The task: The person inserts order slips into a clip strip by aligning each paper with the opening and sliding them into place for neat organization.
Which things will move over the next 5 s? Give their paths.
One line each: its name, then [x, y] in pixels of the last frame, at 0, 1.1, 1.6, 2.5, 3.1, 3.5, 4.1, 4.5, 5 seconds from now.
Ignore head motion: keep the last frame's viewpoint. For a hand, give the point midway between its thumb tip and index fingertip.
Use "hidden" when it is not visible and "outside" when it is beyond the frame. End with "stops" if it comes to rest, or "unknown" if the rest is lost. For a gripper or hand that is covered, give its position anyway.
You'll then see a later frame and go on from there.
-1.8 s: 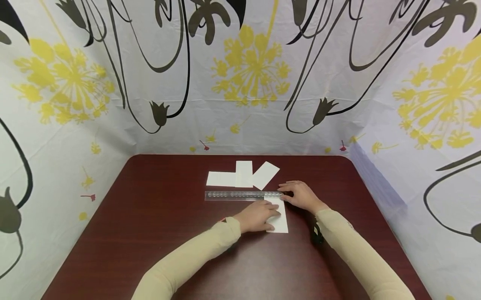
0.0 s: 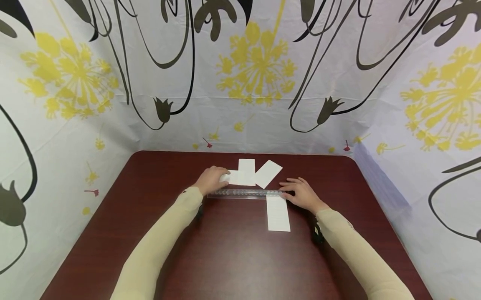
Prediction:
left hand: [233, 178] [233, 175] [233, 175] [232, 175] [232, 173] [232, 173] [231, 171] [230, 170] [228, 167]

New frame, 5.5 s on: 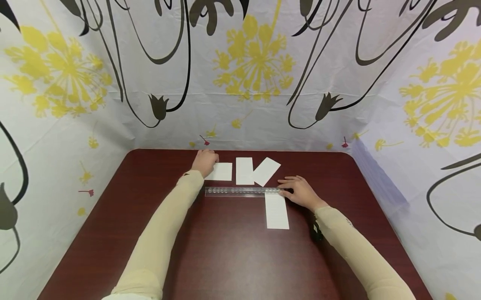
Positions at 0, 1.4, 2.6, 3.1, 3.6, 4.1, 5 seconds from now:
white paper order slip: [216, 172] [205, 167] [194, 177] [190, 188] [191, 196] [191, 203] [195, 205]
left hand: [219, 163] [204, 159] [188, 174] [185, 186] [185, 195] [185, 202] [188, 203]

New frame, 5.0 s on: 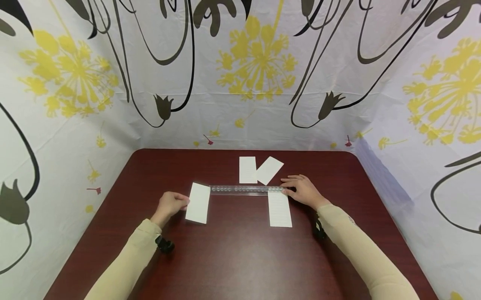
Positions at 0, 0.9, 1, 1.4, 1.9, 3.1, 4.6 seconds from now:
white paper order slip: [198, 203] [202, 205] [202, 205] [204, 205] [204, 205] [206, 207] [208, 206]
left hand: [192, 201] [197, 201] [197, 201] [198, 202] [198, 203] [215, 213] [218, 215]

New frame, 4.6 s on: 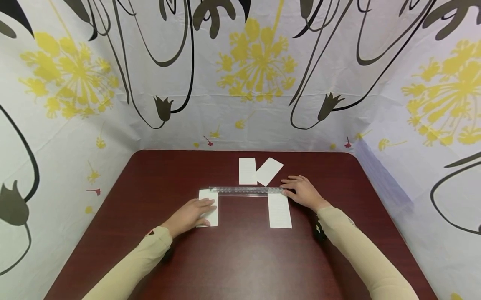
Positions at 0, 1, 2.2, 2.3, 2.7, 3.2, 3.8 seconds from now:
white paper order slip: [208, 208] [213, 208] [218, 207] [219, 207] [220, 207] [224, 207] [227, 206]
left hand: [217, 216] [222, 216] [227, 216] [227, 216] [229, 217] [234, 216] [235, 214]

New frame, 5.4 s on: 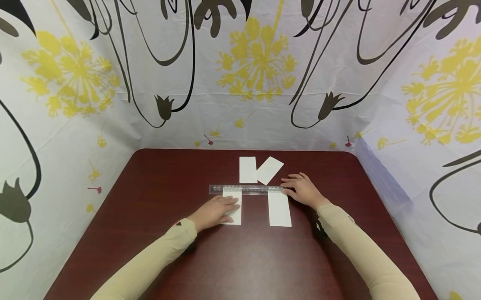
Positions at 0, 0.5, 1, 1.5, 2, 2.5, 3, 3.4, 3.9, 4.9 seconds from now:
white paper order slip: [232, 206] [234, 206] [238, 206] [241, 205] [244, 205] [246, 206] [248, 206] [249, 206] [251, 206] [254, 206]
left hand: [241, 214] [244, 214] [247, 213] [249, 213] [253, 213] [255, 213] [257, 213] [259, 213] [261, 214] [264, 213]

